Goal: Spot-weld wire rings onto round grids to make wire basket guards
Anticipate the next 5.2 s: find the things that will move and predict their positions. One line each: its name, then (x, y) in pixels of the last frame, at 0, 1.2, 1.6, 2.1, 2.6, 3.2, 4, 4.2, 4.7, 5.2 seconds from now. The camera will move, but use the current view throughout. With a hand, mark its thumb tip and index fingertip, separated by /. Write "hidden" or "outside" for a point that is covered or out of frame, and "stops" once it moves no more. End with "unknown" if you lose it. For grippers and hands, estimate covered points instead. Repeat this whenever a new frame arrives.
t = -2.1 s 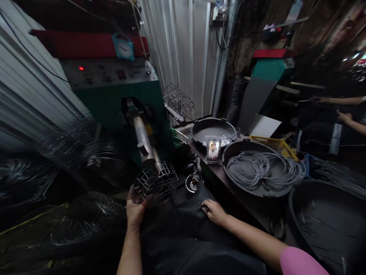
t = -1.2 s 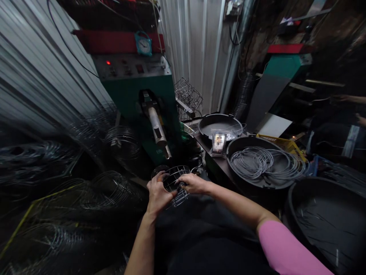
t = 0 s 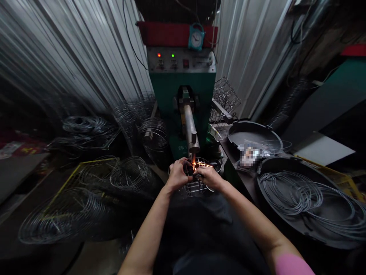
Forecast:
round wire basket guard: (193, 179) (190, 166) (187, 167) (191, 187) (197, 187) (197, 191) (194, 180) (193, 176) (190, 172) (192, 168)
left hand: (192, 177)/(190, 165) (188, 169)/(177, 155) (183, 176)/(170, 165) (187, 194)/(174, 174) (196, 196)/(188, 171) (196, 197)/(191, 173) (191, 184)/(187, 162) (191, 179)/(186, 158) (192, 171)/(185, 154) (192, 165)/(183, 149)
right hand: (197, 177)/(192, 176) (222, 188)/(223, 187) (224, 186)/(223, 184) (222, 204)/(218, 200) (204, 190)/(202, 183) (203, 197)/(197, 192) (197, 184)/(193, 184) (195, 178)/(192, 178) (195, 171)/(192, 169) (216, 182)/(216, 181)

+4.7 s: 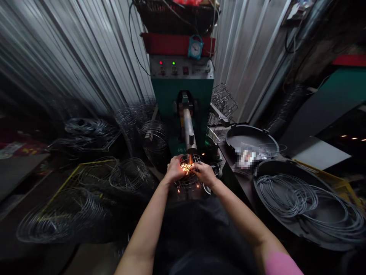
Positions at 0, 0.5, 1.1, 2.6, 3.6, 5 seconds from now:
round wire basket guard: (188, 173) (190, 169) (185, 168) (192, 184) (190, 171) (192, 188)
left hand: (190, 172)/(183, 155) (190, 166)/(182, 151) (183, 177)/(171, 164) (189, 190)/(186, 168) (190, 173)/(183, 155) (186, 197)/(177, 175)
right hand: (193, 172)/(190, 170) (213, 183)/(213, 182) (216, 198)/(215, 196) (195, 190)/(190, 188) (197, 172)/(198, 169) (208, 202)/(204, 194)

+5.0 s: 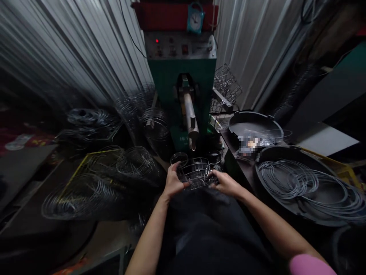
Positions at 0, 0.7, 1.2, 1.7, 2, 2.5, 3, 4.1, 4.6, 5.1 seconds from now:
round wire basket guard: (194, 173) (196, 174) (195, 168) (194, 164) (193, 162) (193, 155) (194, 159) (190, 156) (186, 181) (130, 215)
round wire grid frame: hidden hidden hidden hidden hidden hidden hidden hidden (190, 160) (174, 170)
left hand: (190, 181)/(180, 161) (195, 178)/(188, 158) (193, 171)/(189, 152) (192, 166)/(187, 148) (192, 162)/(187, 145) (192, 154)/(184, 140) (193, 160)/(186, 144) (177, 147)/(179, 146) (170, 182)/(175, 181) (122, 220)/(127, 217)
right hand: (210, 186)/(206, 179) (201, 179)/(195, 174) (198, 171)/(194, 170) (198, 166)/(193, 165) (196, 161)/(193, 160) (217, 170)/(213, 170) (224, 184)/(221, 185) (197, 141)/(198, 144) (198, 150)/(201, 153) (185, 162)/(188, 165)

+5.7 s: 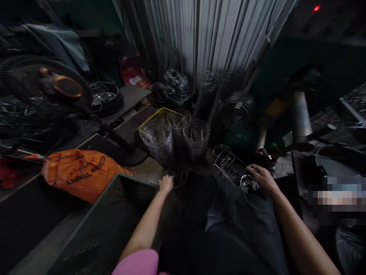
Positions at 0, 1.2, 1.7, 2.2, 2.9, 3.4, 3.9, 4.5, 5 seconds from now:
round wire grid frame: (231, 165) hidden (242, 217) (243, 221) hidden hidden (241, 218) stops
thin wire ring: hidden hidden outside outside (287, 168) (291, 171) (305, 184) (333, 212) (296, 239)
right hand: (246, 167)/(246, 171) outside outside outside (310, 161)/(308, 162) (311, 160)/(311, 167) unknown

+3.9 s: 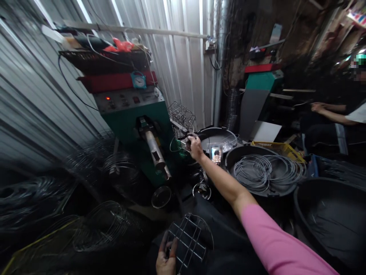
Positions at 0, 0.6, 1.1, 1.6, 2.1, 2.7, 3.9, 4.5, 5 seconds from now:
thin wire ring: (192, 170) (200, 176) (217, 202) (220, 211) (221, 201) (188, 239) (190, 247) stops
thin wire ring: hidden hidden hidden (124, 173) (118, 216) (188, 246) stops
left hand: (175, 239)/(169, 233) (153, 224)/(147, 219) (143, 188)/(136, 185) (136, 182)/(131, 182) (108, 218)/(108, 223) (157, 260)/(150, 257) (169, 247)/(168, 241) (168, 249)/(168, 241) (169, 262)/(169, 248)

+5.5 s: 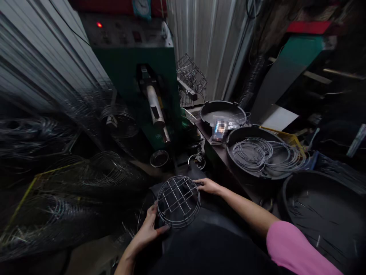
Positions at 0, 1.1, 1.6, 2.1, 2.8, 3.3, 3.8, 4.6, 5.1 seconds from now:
thin wire ring: (178, 201) (178, 194) (179, 199) (179, 197) (179, 199) (179, 200) (180, 200) (166, 170) (177, 195)
left hand: (167, 224)/(161, 203) (175, 215)/(166, 197) (167, 220)/(158, 202) (162, 202)/(159, 195) (160, 205)/(161, 197) (176, 216)/(159, 198) (166, 213)/(147, 196) (149, 182)/(148, 176) (161, 199)/(157, 190)
right hand: (196, 189)/(192, 183) (196, 183)/(188, 182) (197, 185)/(192, 181) (196, 183)/(190, 178) (195, 184)/(190, 180) (195, 185)/(191, 180) (197, 184)/(194, 180) (186, 174)/(183, 172) (188, 178)/(184, 174)

